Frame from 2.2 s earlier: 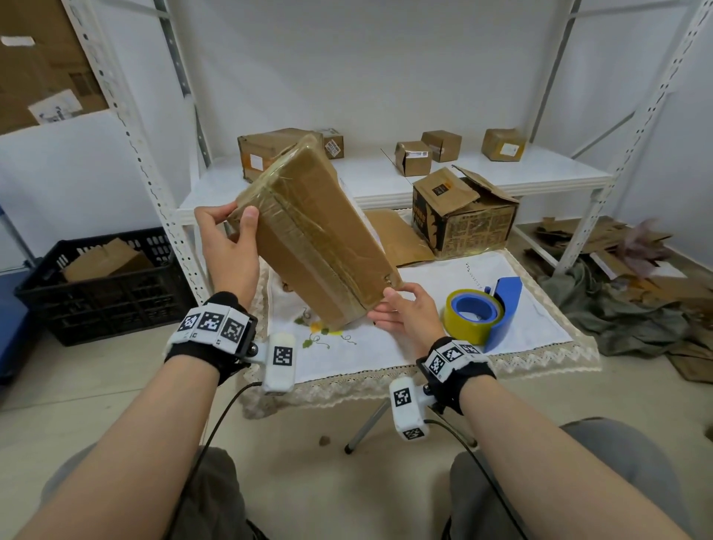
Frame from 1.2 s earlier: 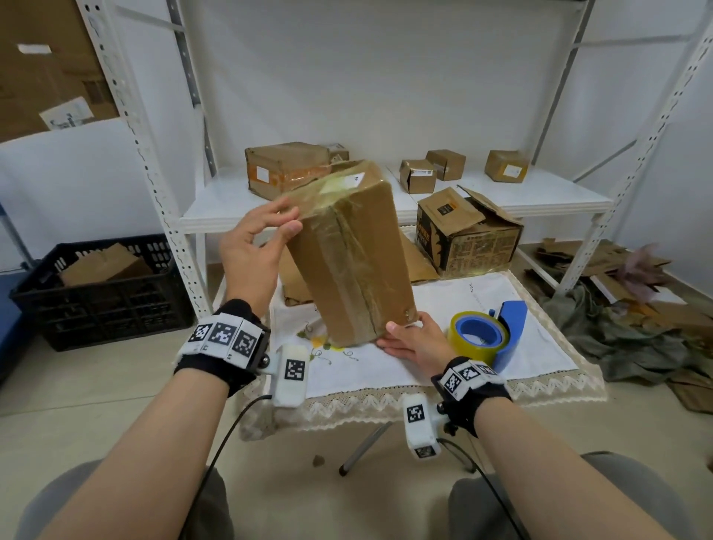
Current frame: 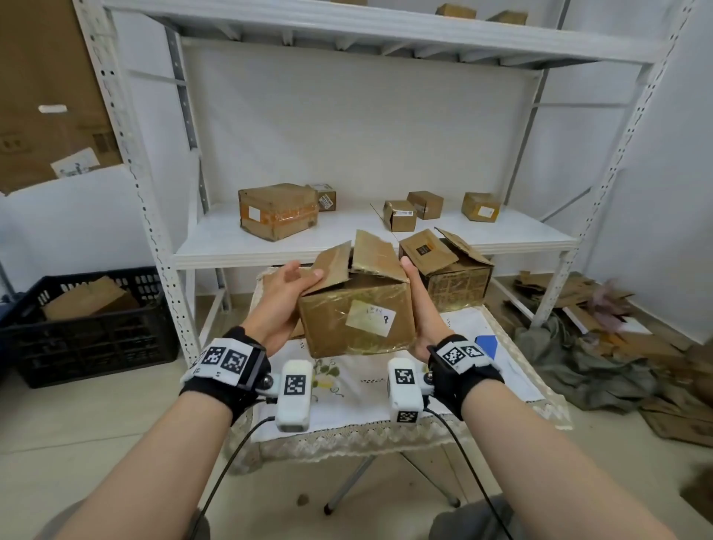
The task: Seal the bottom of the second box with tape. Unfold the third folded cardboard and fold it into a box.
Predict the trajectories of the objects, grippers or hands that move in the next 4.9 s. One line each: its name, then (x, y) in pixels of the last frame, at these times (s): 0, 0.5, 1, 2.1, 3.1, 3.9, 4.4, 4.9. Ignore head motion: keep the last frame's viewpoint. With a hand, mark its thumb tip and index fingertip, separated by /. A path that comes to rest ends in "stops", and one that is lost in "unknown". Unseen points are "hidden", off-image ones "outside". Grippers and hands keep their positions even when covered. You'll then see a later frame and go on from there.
small taped cardboard box with white label: (356, 301) (361, 286) (353, 264) (362, 274) (373, 263) (384, 274) (379, 278) (381, 297)
larger plain cardboard box with old clear tape: (299, 327) (299, 327) (299, 327) (299, 327) (313, 273) (287, 274) (273, 278) (234, 290)
left hand: (323, 269)/(310, 267) (323, 279)/(339, 292) (341, 266)/(328, 280) (325, 309)/(316, 315) (340, 303)/(333, 305) (263, 296)/(249, 297) (237, 294)/(234, 304) (199, 300)/(196, 314)
right hand: (405, 262)/(373, 275) (404, 257)/(381, 273) (377, 277)/(380, 287) (387, 289)/(390, 301) (404, 285)/(392, 297) (409, 281)/(411, 305) (413, 281)/(419, 319) (361, 311)/(363, 318)

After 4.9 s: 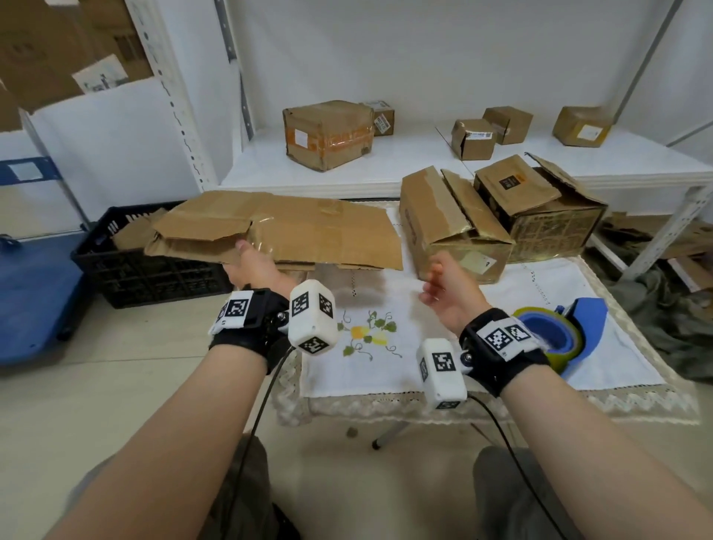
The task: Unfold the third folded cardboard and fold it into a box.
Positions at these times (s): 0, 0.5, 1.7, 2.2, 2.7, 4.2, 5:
larger plain cardboard box with old clear tape: (276, 230) (316, 266) (389, 255) (387, 240) (354, 249) (416, 311) (410, 295)
left hand: (240, 239)/(240, 254) (278, 284)/(284, 273) (318, 266)/(295, 250) (306, 247)/(301, 224) (297, 263)/(303, 244) (330, 246)/(295, 187) (278, 192)/(284, 149)
right hand: (428, 259)/(430, 268) (410, 268)/(418, 252) (482, 250)/(498, 237) (449, 254)/(476, 224) (447, 254)/(437, 263) (489, 218)/(537, 169) (526, 189)/(542, 141)

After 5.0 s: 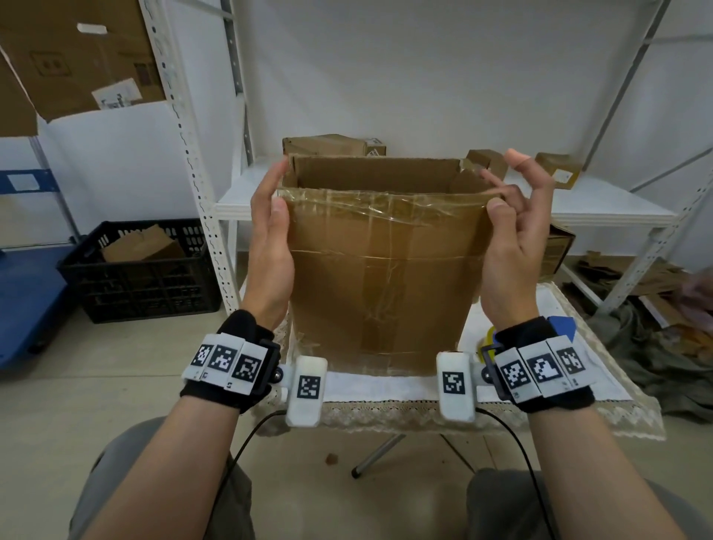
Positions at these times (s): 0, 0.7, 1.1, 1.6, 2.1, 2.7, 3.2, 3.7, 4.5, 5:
larger plain cardboard box with old clear tape: (385, 267) (387, 272) (385, 272) (382, 281) (383, 290) (398, 295) (368, 222) (345, 188) (405, 221) (411, 247)
white embroidered tablecloth with lace edge: (429, 384) (429, 384) (429, 384) (429, 384) (429, 384) (429, 384) (429, 384) (485, 349) (463, 356) (451, 365)
left hand: (275, 195)/(283, 160) (267, 192)/(315, 192) (312, 222)/(321, 222) (323, 232)/(313, 179) (350, 221)/(351, 202) (444, 292)/(425, 225) (375, 187)/(348, 118) (288, 124)/(256, 101) (335, 251)/(331, 245) (297, 299)/(297, 311)
right hand: (493, 204)/(505, 164) (513, 189)/(465, 182) (459, 226)/(485, 187) (465, 235)/(474, 206) (464, 243)/(484, 199) (465, 241)/(472, 213) (484, 249)/(453, 261) (374, 332)/(360, 317) (448, 260)/(458, 246) (454, 279)/(479, 252)

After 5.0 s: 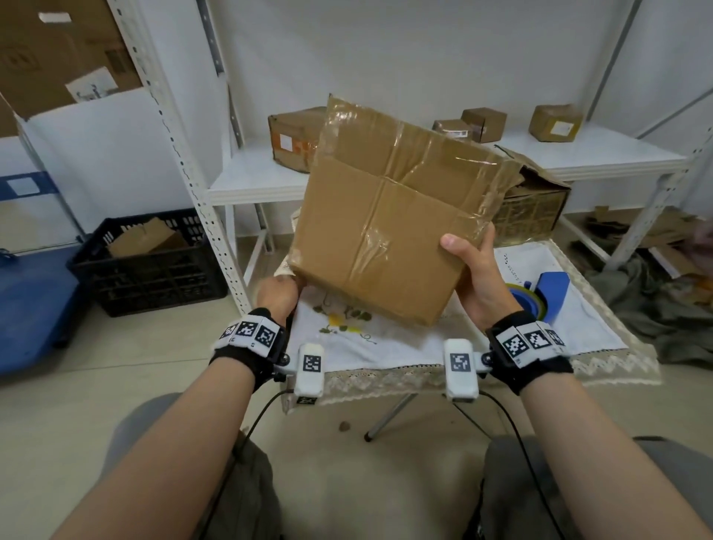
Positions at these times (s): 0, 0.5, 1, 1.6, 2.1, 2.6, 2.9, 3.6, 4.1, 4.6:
larger plain cardboard box with old clear tape: (396, 214) (394, 232) (390, 235) (362, 250) (362, 250) (365, 238) (362, 225) (350, 212) (364, 247) (360, 240)
white embroidered tablecloth with lace edge: (446, 328) (447, 333) (448, 335) (425, 337) stops
left hand: (291, 276)/(294, 288) (313, 299)/(309, 305) (252, 279)/(259, 280) (276, 238)/(309, 243) (273, 242)/(302, 245) (329, 268)/(300, 228) (320, 257)/(286, 219) (316, 256)/(277, 220) (313, 255)/(292, 245) (310, 234)/(274, 199)
right hand: (438, 241)/(467, 213) (433, 259)/(457, 230) (427, 262)/(453, 224) (406, 280)/(428, 228) (414, 266)/(424, 236) (411, 315)/(421, 259) (416, 301)/(419, 254) (417, 296)/(416, 260) (400, 291)/(403, 278) (414, 228)/(458, 175)

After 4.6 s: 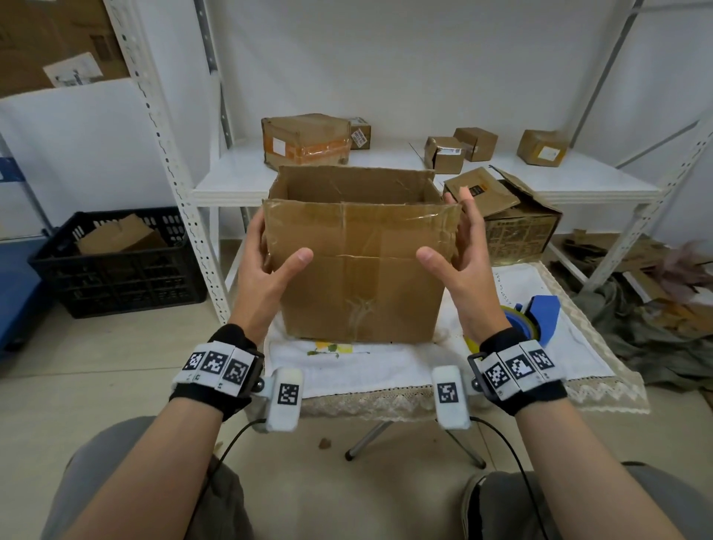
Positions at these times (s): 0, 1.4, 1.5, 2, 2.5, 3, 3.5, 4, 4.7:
larger plain cardboard box with old clear tape: (361, 256) (366, 266) (365, 266) (358, 266) (361, 270) (360, 272) (357, 268) (357, 269) (356, 278)
left hand: (310, 248)/(270, 207) (291, 248)/(306, 224) (290, 247)/(307, 224) (260, 208)/(289, 213) (299, 236)/(292, 232) (300, 239)/(309, 229) (309, 231)/(316, 224) (328, 244)/(325, 234) (315, 239)/(321, 236)
right hand: (418, 247)/(463, 195) (439, 222)/(435, 211) (437, 225)/(434, 211) (425, 225)/(428, 208) (420, 242)/(428, 208) (426, 243)/(423, 219) (428, 233)/(419, 205) (425, 235)/(429, 192) (383, 225)/(380, 200)

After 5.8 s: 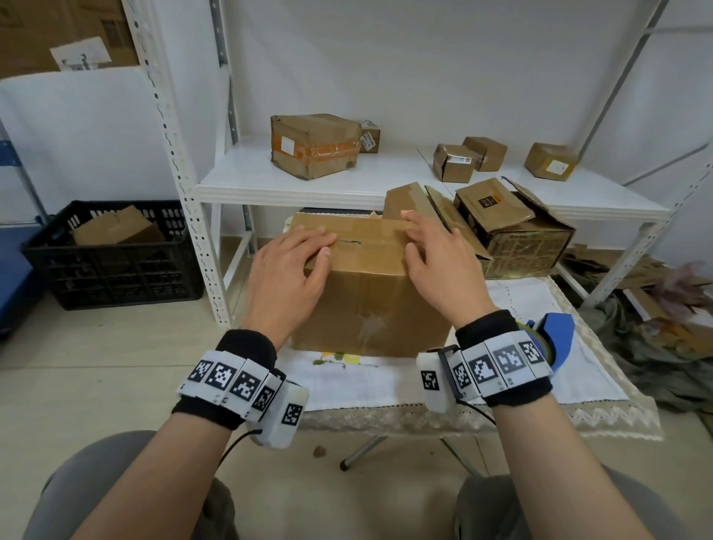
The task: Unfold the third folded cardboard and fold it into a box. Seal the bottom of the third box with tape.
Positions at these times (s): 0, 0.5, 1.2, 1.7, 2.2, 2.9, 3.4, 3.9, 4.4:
left hand: (325, 246)/(334, 234) (327, 248)/(335, 236) (333, 247)/(333, 232) (333, 244)/(331, 231) (337, 186)/(326, 187) (351, 197)/(322, 208) (346, 233)/(332, 204) (389, 258)/(381, 226) (393, 243)/(381, 217)
right hand: (414, 242)/(408, 211) (419, 246)/(422, 209) (476, 263)/(463, 259) (450, 261)/(420, 280) (464, 255)/(417, 289) (451, 254)/(396, 278) (420, 269)/(425, 246) (446, 271)/(452, 274) (523, 351)/(581, 343)

